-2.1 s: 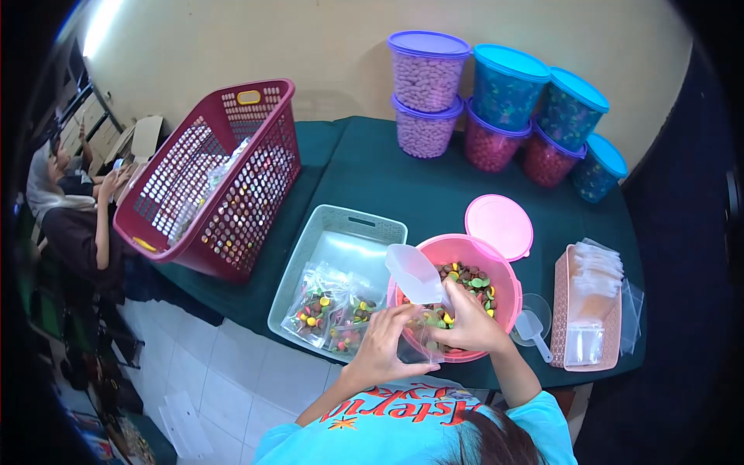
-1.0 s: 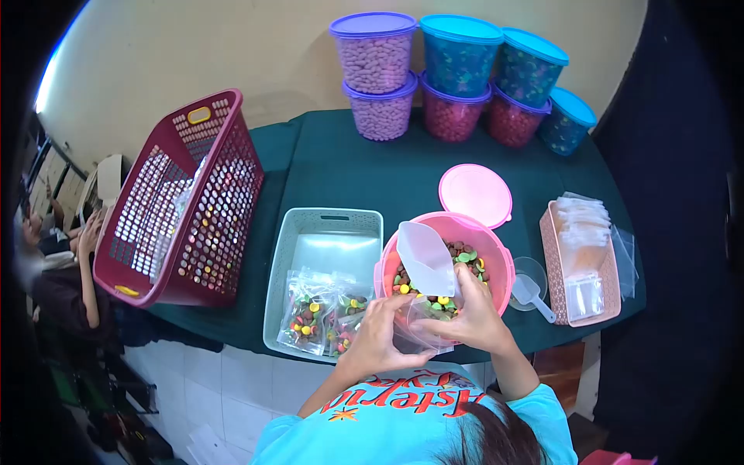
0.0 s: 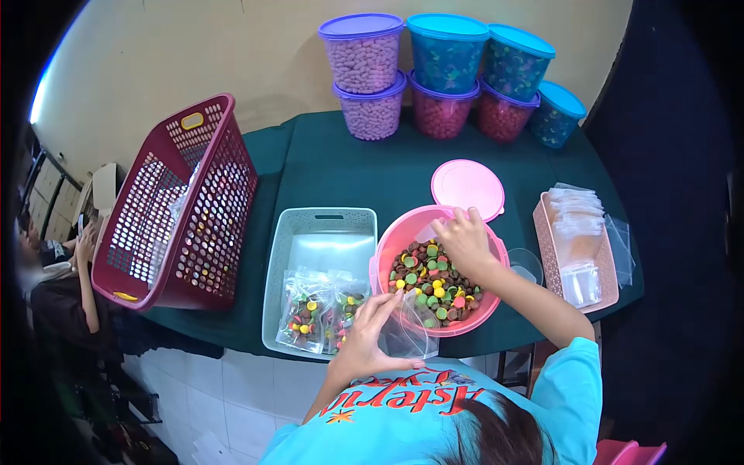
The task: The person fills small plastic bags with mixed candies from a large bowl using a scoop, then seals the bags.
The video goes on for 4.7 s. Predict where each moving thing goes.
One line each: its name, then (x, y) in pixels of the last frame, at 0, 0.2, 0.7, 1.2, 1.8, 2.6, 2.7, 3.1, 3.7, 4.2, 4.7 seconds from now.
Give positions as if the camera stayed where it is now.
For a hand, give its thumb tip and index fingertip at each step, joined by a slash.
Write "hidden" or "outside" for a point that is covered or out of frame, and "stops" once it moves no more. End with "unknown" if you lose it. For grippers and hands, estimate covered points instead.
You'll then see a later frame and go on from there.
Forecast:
translucent white plastic scoop: (448, 234) (440, 239) (445, 291) (447, 277) (457, 272) (430, 278) (431, 278) (451, 246) (451, 232) (430, 261) (445, 290)
small clear zip bag: (408, 330) (407, 329) (406, 328) (393, 303) (417, 299) (415, 311) (414, 313) (405, 312) (379, 300) (389, 298) (378, 305)
left hand: (420, 364)/(401, 293) (422, 364)/(397, 295) (424, 359)/(397, 293) (406, 326)/(381, 264) (429, 326)/(426, 264) (436, 327)/(403, 263) (434, 329)/(401, 267) (427, 334)/(388, 272) (401, 326)/(358, 251) (404, 325)/(374, 253) (403, 326)/(351, 266)
right hand: (446, 235)/(442, 225) (449, 239)/(445, 229) (463, 285)/(456, 277) (455, 259)/(462, 263) (478, 254)/(485, 254) (449, 261)/(450, 251) (450, 263)/(450, 251) (463, 225)/(473, 220) (470, 241)/(462, 228) (445, 259)/(443, 253) (458, 279)/(456, 276)

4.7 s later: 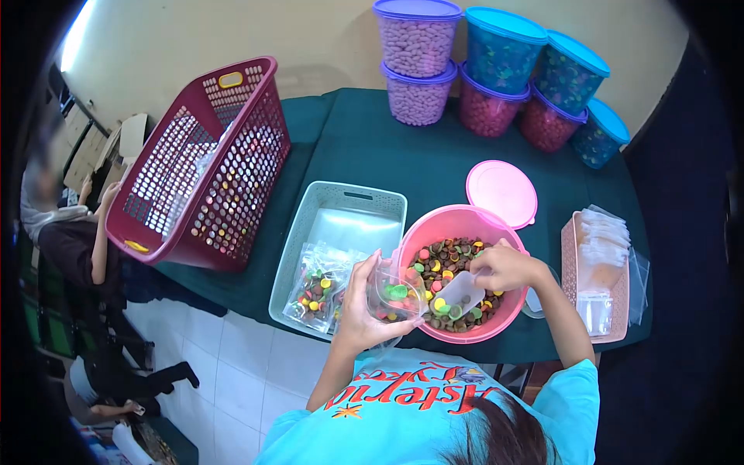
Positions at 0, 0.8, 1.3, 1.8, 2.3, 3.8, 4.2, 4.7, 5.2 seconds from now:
translucent white plastic scoop: (463, 292) (460, 263) (488, 268) (465, 269) stops
small clear zip bag: (396, 298) (427, 298) (426, 290) (441, 304) (428, 319) (350, 347) (350, 364) (379, 411) (405, 438)
left hand: (417, 324)/(376, 252) (443, 326)/(415, 249) (440, 321)/(415, 234) (452, 332)/(417, 247) (411, 301)/(417, 283) (348, 331)/(349, 325) (341, 351)/(343, 344) (353, 394)/(354, 390) (388, 427)/(388, 424)
right hand: (480, 284)/(477, 280) (491, 255)/(493, 243) (512, 263)/(516, 262) (481, 301)/(452, 266) (461, 285)/(445, 263) (353, 332)/(353, 324) (365, 357)/(366, 353) (413, 403)/(415, 402) (425, 437)/(428, 432)

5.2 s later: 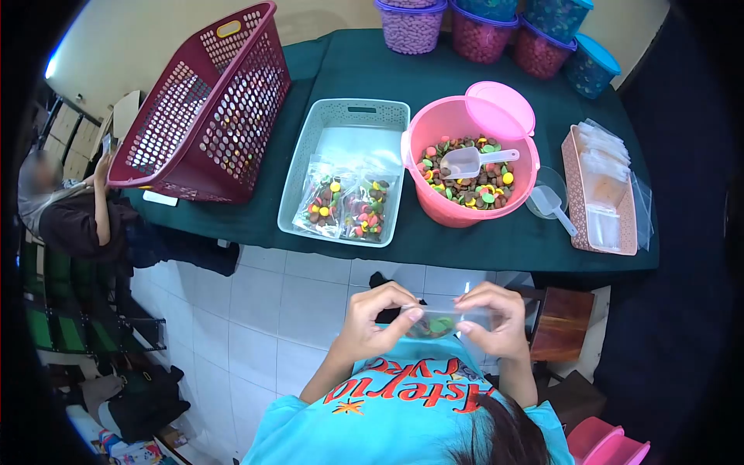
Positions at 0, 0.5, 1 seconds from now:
small clear zip bag: (437, 322) (389, 313) (299, 229)
left hand: (415, 312)/(415, 308) (374, 317)/(377, 311) (273, 227)/(270, 221)
right hand: (460, 318)/(462, 310) (401, 319)/(404, 312) (321, 244)/(332, 239)

